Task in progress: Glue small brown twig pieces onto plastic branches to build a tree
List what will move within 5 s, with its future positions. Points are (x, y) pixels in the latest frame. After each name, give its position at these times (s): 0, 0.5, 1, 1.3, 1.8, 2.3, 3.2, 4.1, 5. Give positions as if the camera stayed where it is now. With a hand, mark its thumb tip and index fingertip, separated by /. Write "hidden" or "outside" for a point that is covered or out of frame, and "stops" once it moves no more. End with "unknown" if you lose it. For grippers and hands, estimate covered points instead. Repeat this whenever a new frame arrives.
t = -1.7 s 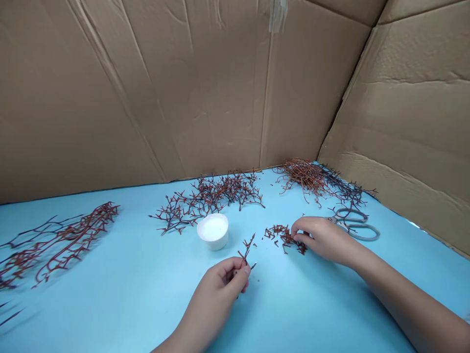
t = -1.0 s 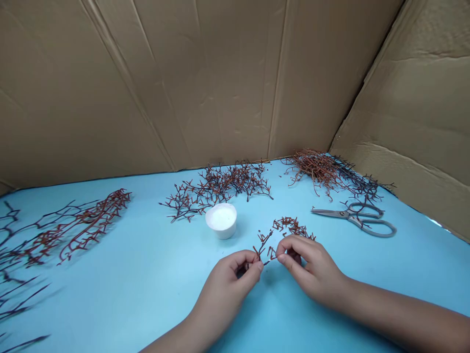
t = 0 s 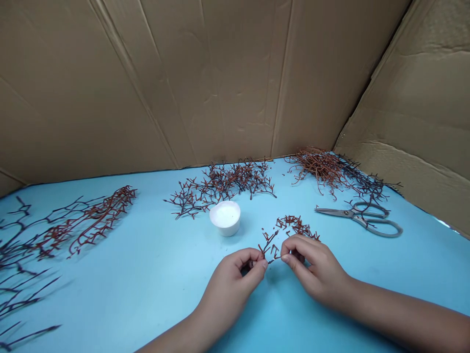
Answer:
small brown plastic sprig: (264, 250) (265, 251) (265, 251) (265, 251) (262, 247) (236, 235) (227, 219) (205, 219) (217, 221)
tiny brown twig piece: (279, 258) (278, 259) (276, 260) (276, 260) (269, 259) hidden hidden hidden hidden
right hand: (285, 256)/(286, 264) (284, 258)/(285, 266) (283, 257)/(283, 266) (282, 257)/(283, 265) (282, 259)/(279, 252) (246, 262)/(244, 271) (252, 217)/(253, 231) (219, 215)/(216, 214) (224, 230)/(225, 249)

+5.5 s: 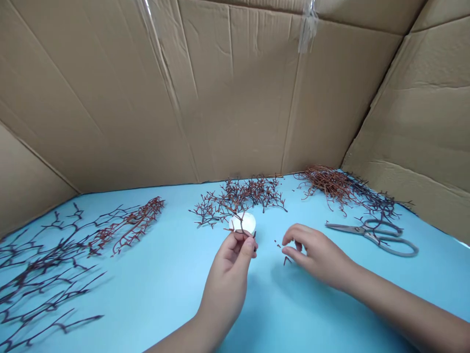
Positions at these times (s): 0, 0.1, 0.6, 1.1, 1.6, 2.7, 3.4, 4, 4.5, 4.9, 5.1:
small brown plastic sprig: (242, 226) (250, 229) (264, 239) (275, 246) (276, 246) (275, 246) (275, 246) (271, 240) (211, 205) (205, 213) hidden
left hand: (252, 238)/(255, 245) (259, 241)/(261, 251) (271, 252)/(269, 265) (277, 262)/(275, 274) (278, 265)/(276, 277) (275, 264)/(273, 277) (276, 263)/(274, 276) (274, 258)/(272, 268) (212, 202)/(216, 206) (204, 207)/(206, 218) (131, 187)/(144, 190)
right hand: (284, 247)/(283, 250) (295, 255)/(289, 256) (294, 254)/(290, 259) (289, 248)/(287, 257) (288, 250)/(287, 258) (288, 257)/(288, 263) (286, 261)/(286, 267) (284, 261)/(283, 263) (216, 207)/(219, 214) (215, 207)/(217, 211) (183, 231)/(189, 235)

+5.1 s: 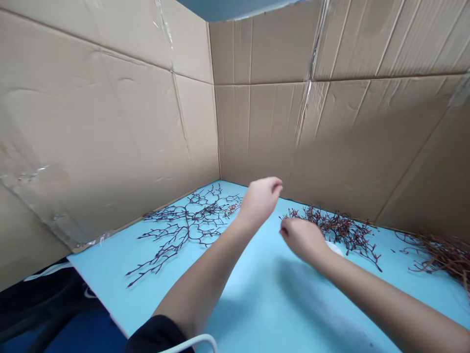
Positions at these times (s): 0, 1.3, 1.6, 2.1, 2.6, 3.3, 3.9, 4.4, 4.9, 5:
large dark plastic branch: (188, 229) (216, 249) (218, 253) (220, 251) (224, 238) (252, 244) (309, 314) (311, 342) outside outside
large dark plastic branch: (198, 211) (198, 211) (198, 211) (198, 211) (201, 221) (210, 218) (206, 217) (203, 215) (197, 223) (197, 223)
left hand: (284, 191)/(286, 195) (241, 256)/(241, 210) (236, 259)/(244, 217) (227, 249)/(234, 229) (221, 223)/(219, 208) (204, 220)/(203, 214) unknown
right hand: (286, 231)/(285, 235) (250, 237)/(250, 216) (238, 245)/(240, 240) (245, 245)/(245, 239) (258, 234)/(254, 239) (306, 242)/(298, 244) (401, 342)/(395, 352) outside unknown

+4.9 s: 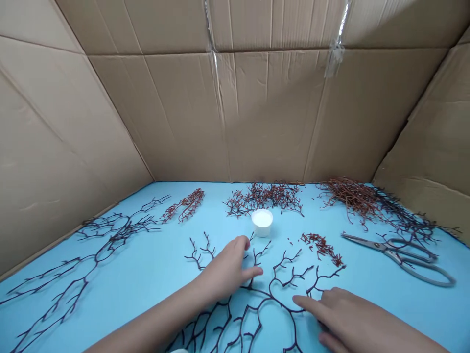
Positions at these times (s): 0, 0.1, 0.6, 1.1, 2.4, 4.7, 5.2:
large dark plastic branch: (252, 300) (254, 302) (247, 299) (235, 292) (239, 262) (235, 275) (222, 278)
white glue cup: (262, 223) (262, 223) (249, 218) (194, 222) stops
left hand: (259, 267)/(252, 251) (260, 250)/(251, 233) (253, 225)/(237, 207) (204, 224)/(176, 213) (283, 252)/(285, 260) (282, 300)/(278, 303) (271, 265)/(269, 264)

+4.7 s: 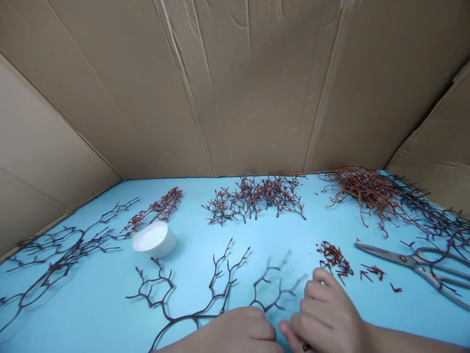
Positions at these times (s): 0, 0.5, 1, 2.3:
large dark plastic branch: (213, 314) (194, 320) (210, 307) (200, 304)
left hand: outside (258, 313)/(257, 307) (259, 299)/(255, 318) (259, 349)/outside
right hand: (284, 312)/(293, 328) (274, 310)/(283, 321) (267, 308)/(271, 320) (282, 347)/outside

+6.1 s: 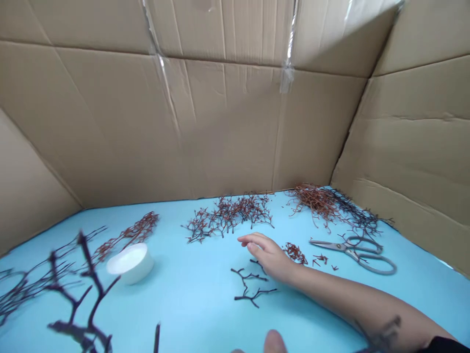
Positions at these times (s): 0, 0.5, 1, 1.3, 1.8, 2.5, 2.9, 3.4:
large dark plastic branch: hidden (248, 294) (243, 297) (235, 298) (209, 313) (209, 310) (204, 320) (203, 323)
grey scissors: (352, 252) (349, 249) (348, 253) (350, 244) (365, 215) (363, 223) (334, 249) (282, 295)
right hand: (250, 245)/(240, 242) (386, 262)/(365, 254) (376, 271)/(369, 266) (360, 255)/(366, 258) (364, 216)/(358, 227) (379, 237)/(344, 232) unknown

